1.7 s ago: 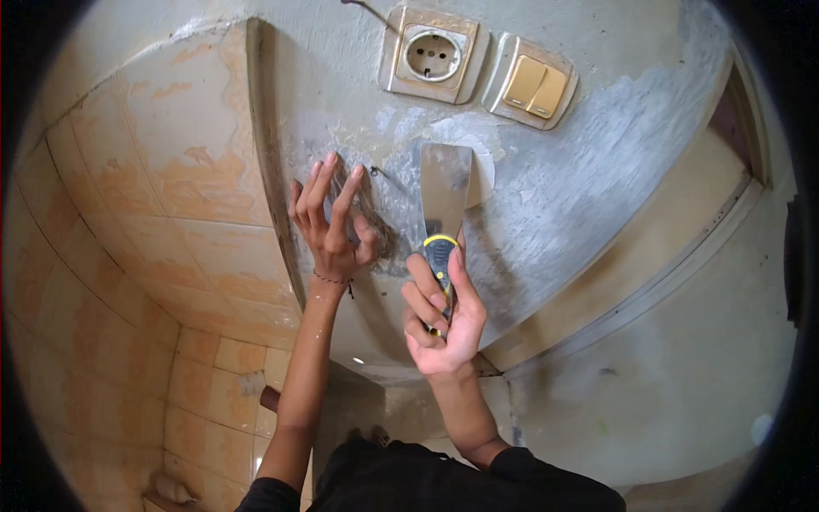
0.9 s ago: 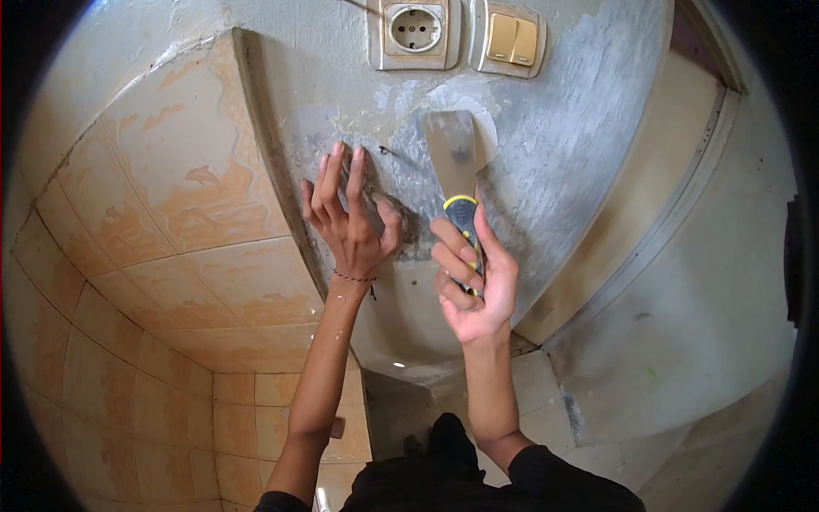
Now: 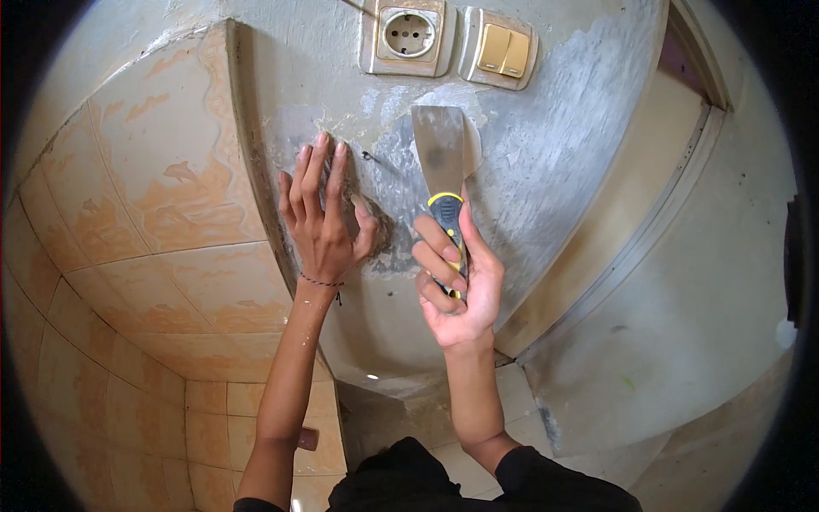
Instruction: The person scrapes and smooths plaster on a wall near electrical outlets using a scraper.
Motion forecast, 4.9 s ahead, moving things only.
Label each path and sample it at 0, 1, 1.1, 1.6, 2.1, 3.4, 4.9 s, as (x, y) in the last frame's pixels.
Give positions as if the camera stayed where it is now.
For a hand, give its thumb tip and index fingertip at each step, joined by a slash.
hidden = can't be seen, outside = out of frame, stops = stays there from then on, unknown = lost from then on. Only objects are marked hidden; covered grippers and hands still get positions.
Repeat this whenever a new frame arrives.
metal scraper with gray and yellow handle: (445, 193) (440, 203) (442, 206) (442, 197) (442, 205) (447, 211) (455, 212)
right hand: (471, 207)/(455, 198) (467, 214)/(445, 178) (469, 217)/(446, 182) (466, 212)/(453, 192) (468, 218)/(449, 182) (473, 223)/(454, 185) (481, 225)/(462, 188)

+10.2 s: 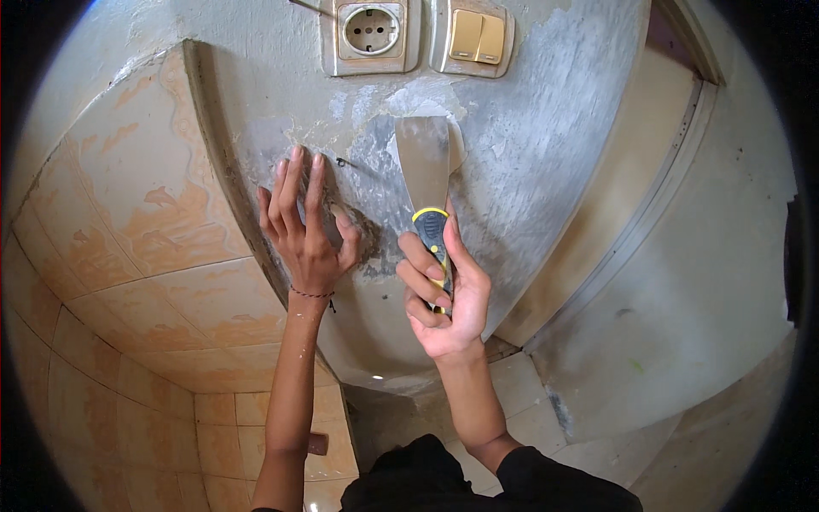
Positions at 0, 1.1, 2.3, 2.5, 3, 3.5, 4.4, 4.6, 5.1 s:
metal scraper with gray and yellow handle: (430, 207) (395, 211) (377, 214) (377, 210) (382, 217) (387, 208) (382, 215) (385, 213) (387, 209)
right hand: (455, 220)/(439, 187) (421, 223)/(401, 217) (406, 219)/(353, 211) (407, 214)/(357, 201) (414, 219)/(371, 207) (416, 215)/(398, 226) (411, 220)/(393, 230) (413, 219)/(395, 234) (416, 215)/(402, 242)

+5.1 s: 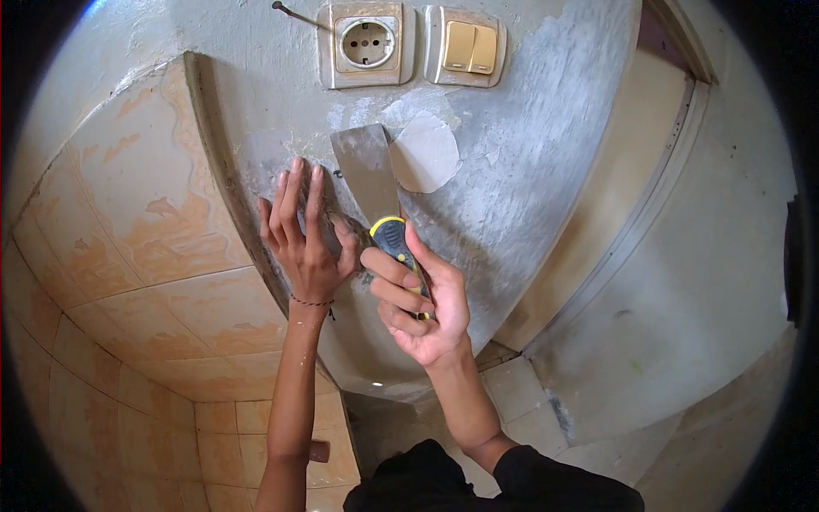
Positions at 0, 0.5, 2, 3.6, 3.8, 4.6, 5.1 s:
metal scraper with gray and yellow handle: (386, 218) (385, 217) (388, 221) (404, 218) stops
right hand: (414, 223)/(402, 250) (414, 225)/(397, 243) (416, 230)/(395, 205) (433, 223)/(425, 258) (432, 226)/(423, 258) (431, 225)/(418, 252) (431, 221)/(415, 243)

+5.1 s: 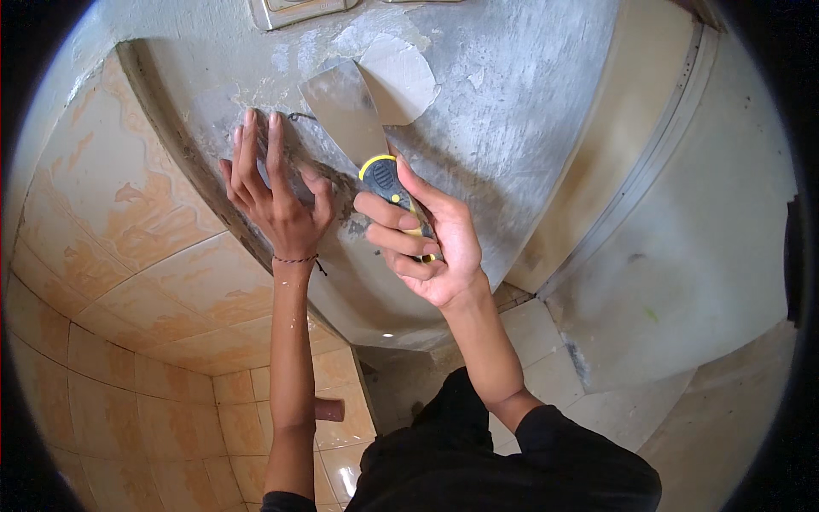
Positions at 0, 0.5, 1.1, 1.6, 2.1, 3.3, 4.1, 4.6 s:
right hand: (408, 157)/(389, 183) (405, 163)/(390, 191) (403, 161)/(386, 185) (403, 160)/(387, 188) (405, 158)/(390, 185) (403, 163)/(384, 192) (401, 158)/(391, 199) (401, 162)/(390, 200)

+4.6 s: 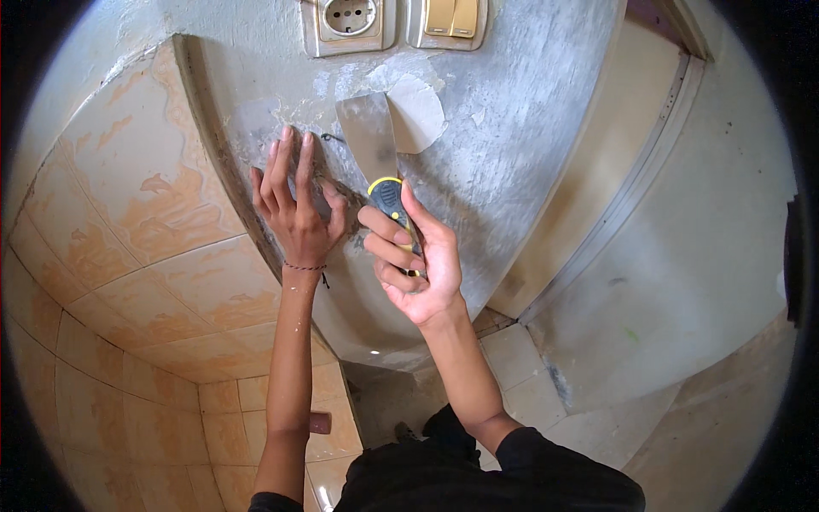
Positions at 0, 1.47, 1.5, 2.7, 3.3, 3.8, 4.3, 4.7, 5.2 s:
metal scraper with gray and yellow handle: (384, 178) (382, 187) (383, 187) (371, 190) (376, 187) stops
right hand: (410, 184)/(400, 216) (412, 191)/(393, 218) (413, 193)/(394, 218) (400, 198)/(376, 223) (405, 196)/(382, 223) stops

